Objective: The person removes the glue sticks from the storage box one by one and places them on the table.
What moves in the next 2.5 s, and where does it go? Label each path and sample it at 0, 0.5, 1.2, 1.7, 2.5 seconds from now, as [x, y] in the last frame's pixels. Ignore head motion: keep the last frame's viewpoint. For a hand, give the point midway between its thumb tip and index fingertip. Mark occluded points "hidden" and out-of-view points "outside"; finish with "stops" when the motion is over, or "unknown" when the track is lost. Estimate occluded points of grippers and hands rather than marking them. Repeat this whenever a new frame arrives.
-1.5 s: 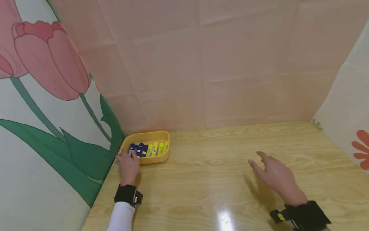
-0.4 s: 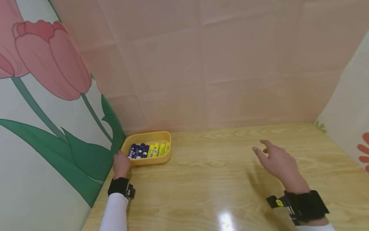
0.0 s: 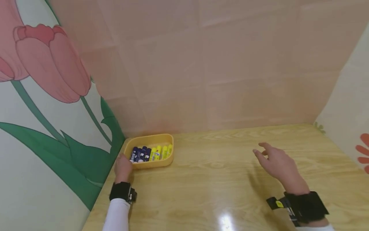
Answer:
orange plastic storage box: [149, 151] [155, 154] [164, 158] [173, 160] [191, 163]
yellow glue stick: [170, 150] [176, 154] [186, 158] [195, 162] [212, 166]
yellow glue stick: [164, 152] [171, 156] [180, 160] [189, 163] [206, 167]
left hand: [134, 158] [139, 163] [148, 166] [156, 168] [170, 166]
right hand: [265, 148] [265, 152] [262, 154] [261, 156] [247, 162]

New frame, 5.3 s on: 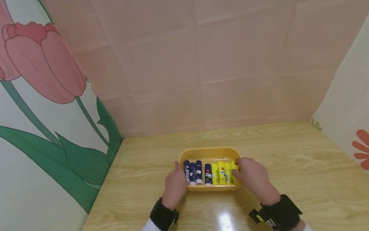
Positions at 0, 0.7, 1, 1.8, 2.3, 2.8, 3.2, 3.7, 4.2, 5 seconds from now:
yellow glue stick: [234, 170] hidden hidden hidden hidden hidden hidden hidden hidden [229, 160]
right hand: [245, 170] [243, 171] [241, 169] [239, 165] [237, 165] [237, 164] [237, 163] [236, 160] [236, 158] [238, 154]

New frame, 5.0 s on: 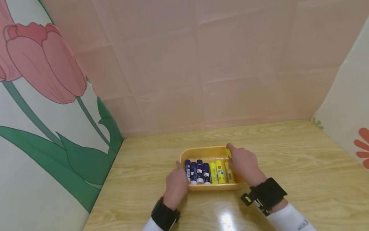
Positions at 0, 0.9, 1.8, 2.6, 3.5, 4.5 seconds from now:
yellow glue stick: [231, 159] [232, 158] [234, 157] [237, 157] [240, 159] [250, 166]
right hand: [239, 154] [240, 153] [241, 152] [243, 153] [245, 155] [256, 157]

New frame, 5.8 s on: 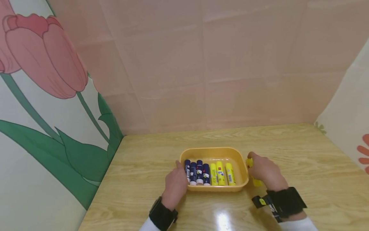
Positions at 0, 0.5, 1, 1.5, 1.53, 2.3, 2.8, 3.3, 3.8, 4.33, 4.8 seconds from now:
right hand: [260, 164] [260, 165] [259, 165] [259, 165] [259, 165] [261, 164] [261, 161] [259, 162] [248, 162] [240, 166] [238, 170]

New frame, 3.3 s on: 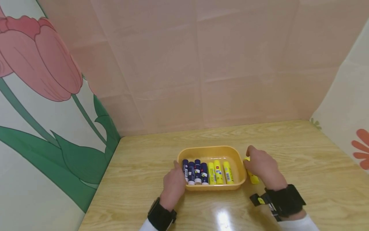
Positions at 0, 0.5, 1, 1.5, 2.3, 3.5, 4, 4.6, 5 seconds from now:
yellow glue stick: [228, 172] [228, 172] [228, 172] [228, 172] [227, 174] [226, 172] [226, 169] [226, 164] [227, 162]
right hand: [256, 159] [245, 160] [237, 165] [236, 168] [234, 168] [233, 164] [233, 160] [233, 155] [233, 154]

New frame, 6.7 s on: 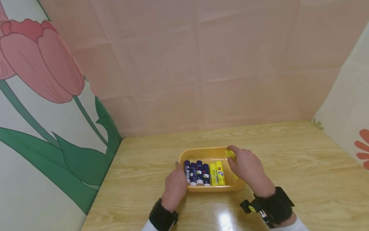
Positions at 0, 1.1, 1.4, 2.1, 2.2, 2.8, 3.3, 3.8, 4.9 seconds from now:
yellow glue stick: [232, 160] [239, 161] [242, 163] [247, 163] [248, 163] [255, 165] [257, 166] [259, 167] [262, 167]
right hand: [238, 154] [244, 152] [246, 153] [251, 154] [252, 154] [258, 155] [261, 156] [263, 156] [269, 157]

